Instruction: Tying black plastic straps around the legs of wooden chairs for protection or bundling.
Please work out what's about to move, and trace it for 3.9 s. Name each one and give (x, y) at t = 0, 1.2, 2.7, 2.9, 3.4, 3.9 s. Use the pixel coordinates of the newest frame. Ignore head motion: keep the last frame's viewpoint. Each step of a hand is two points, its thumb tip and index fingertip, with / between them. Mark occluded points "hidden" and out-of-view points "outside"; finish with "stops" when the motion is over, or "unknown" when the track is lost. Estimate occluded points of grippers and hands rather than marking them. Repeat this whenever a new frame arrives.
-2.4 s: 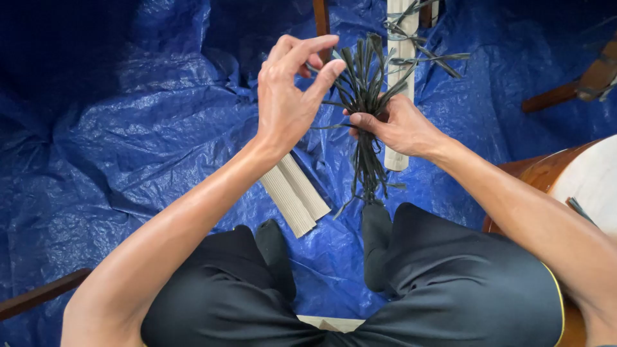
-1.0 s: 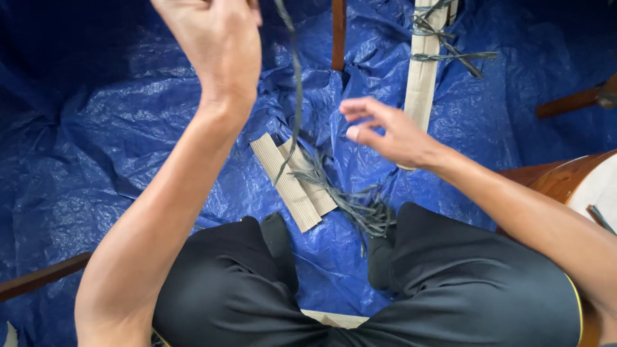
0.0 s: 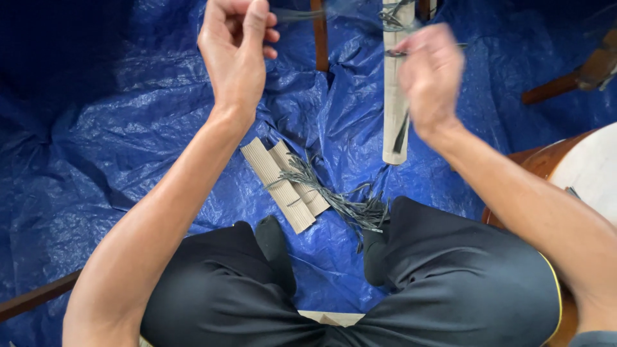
black plastic strap: (323, 14) (406, 70) (408, 74) (408, 75) (403, 80) (403, 84)
left hand: (259, 1)/(257, 10) (365, 77)/(362, 79) (408, 104)/(404, 99) (413, 104)/(411, 95) (413, 99)/(412, 89) (413, 90)/(411, 80)
right hand: (415, 37)/(409, 51) (420, 74)/(414, 75) (411, 79)/(410, 75) (414, 76)/(408, 74) (408, 80)/(408, 76) (410, 74)/(407, 69)

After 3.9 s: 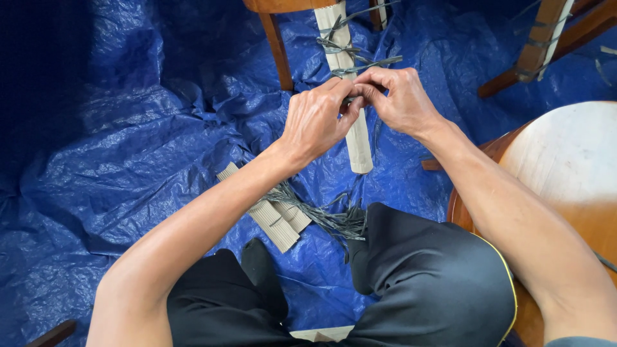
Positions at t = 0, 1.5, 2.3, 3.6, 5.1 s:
black plastic strap: (351, 97) (349, 97) (351, 94) (356, 90) (350, 82)
left hand: (360, 103)/(356, 94) (339, 95)/(336, 94) (345, 89)/(347, 92) (325, 71)/(326, 77) (341, 105)/(341, 98)
right hand: (356, 87)/(354, 83) (351, 96)/(345, 90) (352, 94)/(360, 92) (377, 80)/(378, 90) (352, 83)/(353, 83)

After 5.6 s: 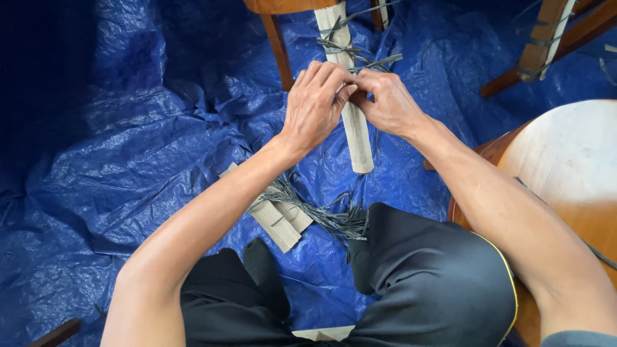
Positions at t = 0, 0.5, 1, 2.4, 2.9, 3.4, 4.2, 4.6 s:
left hand: (354, 88)/(349, 81) (350, 97)/(343, 95) (346, 99)/(346, 88) (350, 88)/(354, 78) (348, 94)/(344, 83) (346, 90)/(341, 79) (333, 87)/(332, 77) (332, 86)/(331, 77)
right hand: (352, 96)/(353, 91) (353, 85)/(353, 86) (355, 96)/(354, 90) (360, 85)/(367, 79) (360, 86)/(368, 80) (369, 91)/(375, 88) (373, 93)/(381, 90) (368, 99)/(379, 95)

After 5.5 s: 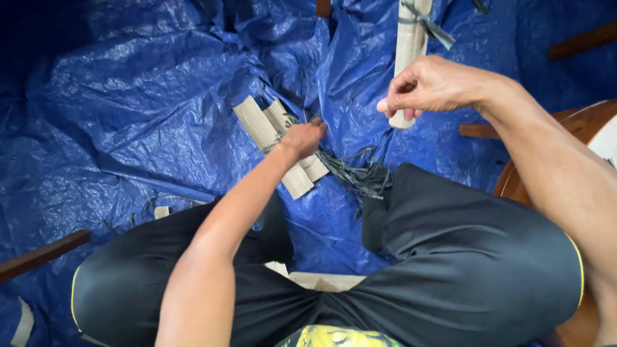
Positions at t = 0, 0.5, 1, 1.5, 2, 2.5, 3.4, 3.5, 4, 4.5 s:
bundle of black plastic straps: (328, 160) (326, 163) (328, 82) (357, 66) (338, 69) (312, 83) (292, 110) (292, 112) (295, 127) (316, 145)
black plastic strap: hidden hidden hidden hidden hidden (348, 77) (357, 67) (360, 64) (431, 38) (462, 60)
left hand: (310, 139)/(319, 135) (317, 154)/(320, 151) (303, 82)/(308, 79) (300, 75)/(311, 64) (291, 75)/(301, 63) (288, 84)/(297, 70) (279, 107)/(286, 99) (279, 110)/(288, 102) (289, 122)/(293, 117) (342, 88)/(348, 79)
right hand: (382, 106)/(389, 113) (377, 104)/(392, 106) (383, 75)/(382, 77) (379, 86)/(375, 70) (374, 94)/(376, 89) (383, 72)/(370, 75) (393, 32)/(379, 54) (395, 26)/(383, 52) (431, 2)/(420, 34) (451, 57)/(455, 69)

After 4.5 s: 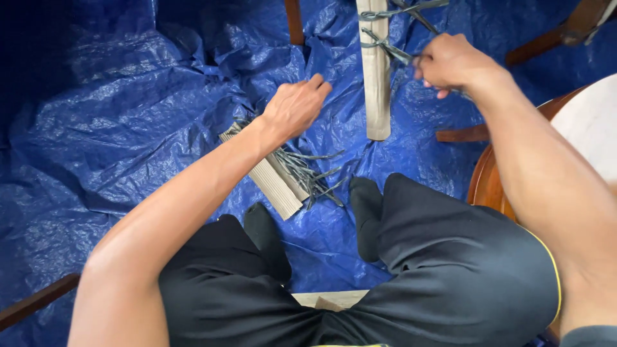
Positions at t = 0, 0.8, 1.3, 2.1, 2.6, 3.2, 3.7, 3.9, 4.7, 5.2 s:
black plastic strap: (424, 69) (399, 73) (369, 75) (396, 76) (376, 81) (387, 84) (378, 83) (383, 80) (384, 71) (390, 70)
left hand: (317, 103)/(321, 95) (368, 77)/(377, 60) (350, 66)/(350, 69) (355, 81)/(355, 76) (364, 102)/(367, 91) (390, 89)/(393, 80) (369, 88)/(370, 79) (377, 68)/(372, 80) (362, 72)/(360, 73) (382, 58)/(355, 73)
right hand: (414, 67)/(420, 78) (404, 74)/(399, 68) (405, 81)/(405, 95) (410, 75)/(387, 71) (390, 78)/(382, 70) (388, 94)/(376, 83) (382, 83)/(383, 75) (392, 75)/(395, 68) (413, 70)/(422, 73) (414, 70)/(418, 79)

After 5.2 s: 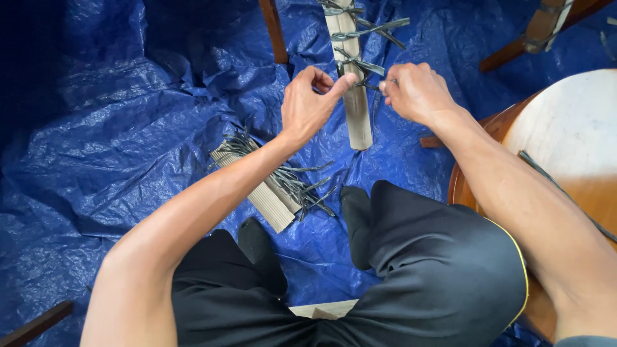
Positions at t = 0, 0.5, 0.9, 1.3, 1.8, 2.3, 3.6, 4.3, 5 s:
left hand: (352, 75)/(329, 89) (352, 87)/(352, 87) (342, 84)/(331, 86) (347, 92)/(355, 81) (353, 85)/(351, 78) (328, 83)/(333, 85) (349, 89)/(352, 78) (350, 83)/(347, 76) (348, 83)/(349, 77)
right hand: (384, 82)/(389, 91) (387, 81)/(391, 92) (391, 74)/(399, 78) (382, 80)/(389, 94) (361, 90)/(362, 81) (358, 83)/(361, 78) (359, 87)/(358, 80) (360, 78)/(366, 73) (359, 83)/(365, 75)

